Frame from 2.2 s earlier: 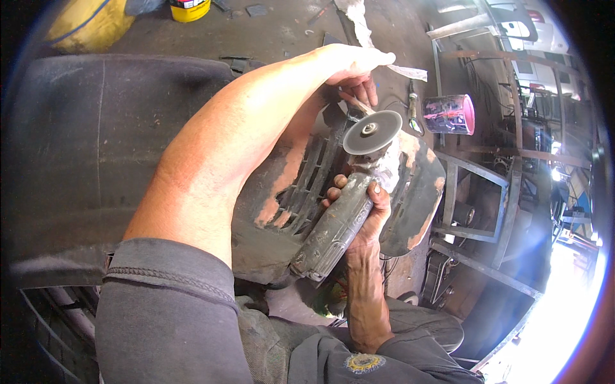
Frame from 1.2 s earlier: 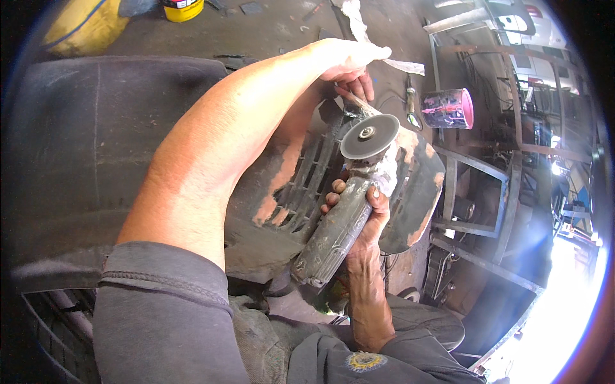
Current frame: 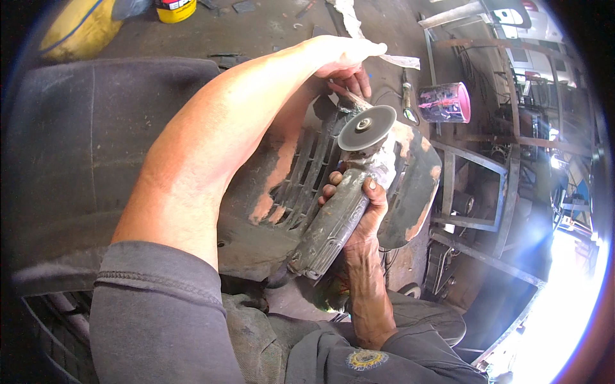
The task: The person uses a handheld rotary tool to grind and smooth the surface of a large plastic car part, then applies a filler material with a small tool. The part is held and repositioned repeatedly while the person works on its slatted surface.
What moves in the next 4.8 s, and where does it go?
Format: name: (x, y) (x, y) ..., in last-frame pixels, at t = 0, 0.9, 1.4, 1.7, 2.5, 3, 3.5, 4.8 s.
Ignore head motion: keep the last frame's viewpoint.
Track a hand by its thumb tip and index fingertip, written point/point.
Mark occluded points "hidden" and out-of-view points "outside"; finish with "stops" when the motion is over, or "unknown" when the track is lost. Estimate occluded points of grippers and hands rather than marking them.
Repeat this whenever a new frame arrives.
grey angle grinder: (348, 196) (345, 200) (344, 198) (345, 198) (345, 196) (361, 213) (355, 205) (346, 193)
left hand: (385, 51)/(363, 94) (389, 52)/(365, 96) (388, 51)/(364, 94) (388, 52)/(365, 94) (386, 52)/(364, 94) (358, 110)/(361, 105) (365, 93)/(366, 94) (380, 52)/(361, 89)
right hand: (374, 183)/(343, 171) (369, 187)/(339, 176) (368, 186)/(339, 174) (368, 185)/(340, 171) (371, 184)/(342, 170) (387, 204)/(356, 183) (382, 194)/(349, 178) (373, 179)/(341, 168)

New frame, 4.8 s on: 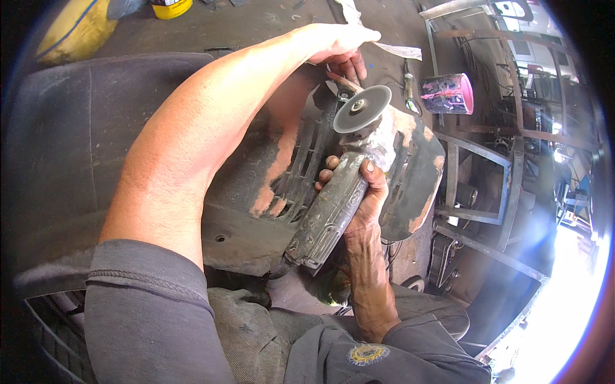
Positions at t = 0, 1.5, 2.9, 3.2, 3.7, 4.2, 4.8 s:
grey angle grinder: (344, 180) (345, 184) (380, 238) (374, 214) (381, 204) (373, 188) (371, 187)
dark plastic car bumper with slatted vent: (238, 168) (238, 172) (212, 161) (215, 163) (225, 169) (231, 176) (237, 181)
left hand: (377, 38)/(359, 76) (382, 38)/(362, 76) (320, 62)/(317, 60) (319, 66)/(317, 67) (321, 73)/(316, 73) (366, 49)/(346, 68) (374, 38)/(355, 73)
right hand: (372, 165)/(339, 155) (369, 169)/(340, 156) (401, 241)/(367, 213) (392, 203)/(356, 196) (400, 194)/(367, 182) (385, 170)/(357, 167) (384, 168)/(358, 167)

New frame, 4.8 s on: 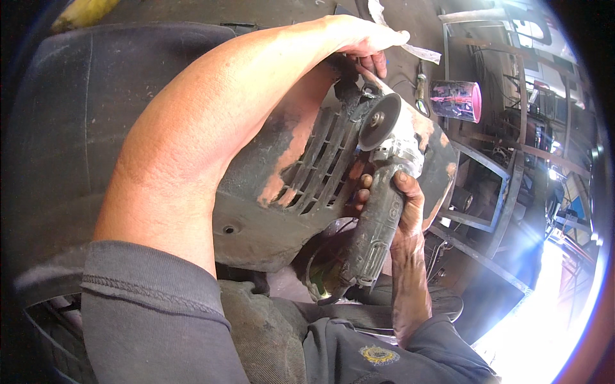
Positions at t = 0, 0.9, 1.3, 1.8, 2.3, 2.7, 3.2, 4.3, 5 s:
grey angle grinder: (385, 190) (384, 186) (384, 185) (382, 187) (385, 187) (381, 180) (376, 179) (381, 192) (379, 191)
left hand: (405, 42)/(378, 72) (406, 41)/(377, 75) (406, 42)/(374, 75) (406, 41)/(379, 76) (408, 40)/(377, 78) (408, 39)/(380, 77) (407, 38)/(379, 76) (419, 46)/(389, 85) (420, 47)/(388, 85)
right hand: (401, 175)/(373, 168) (401, 171)/(371, 164) (402, 171)/(372, 163) (400, 173)/(371, 163) (403, 173)/(375, 164) (400, 165)/(373, 155) (397, 165)/(369, 156) (402, 179)/(373, 167) (399, 180)/(371, 168)

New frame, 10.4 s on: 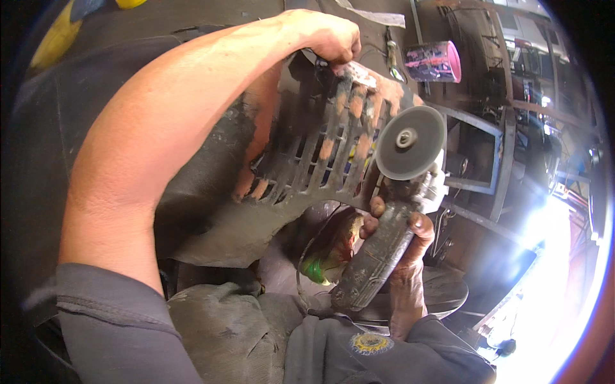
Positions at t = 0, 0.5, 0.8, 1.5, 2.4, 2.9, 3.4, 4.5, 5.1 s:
grey angle grinder: (396, 219) (444, 264) (449, 260) (469, 249) (463, 279) (292, 359) (201, 294) (160, 282) (160, 282)
dark plastic car bumper with slatted vent: (207, 173) (216, 153) (198, 175) stops
left hand: (335, 73)/(344, 64) (334, 62)/(337, 57) outside (390, 295)/(359, 262) (408, 286)/(377, 267) (315, 317)/(282, 299) (214, 284)/(209, 279) (281, 234)/(273, 225) (306, 238)/(304, 232)
right hand: (420, 218)/(384, 188) (458, 269)/(439, 224) (457, 257)/(440, 217) (472, 215)/(458, 177) (474, 233)/(464, 202) (276, 348)/(234, 337) (297, 298)/(275, 273) (419, 257)/(418, 253) (473, 224)/(467, 219)

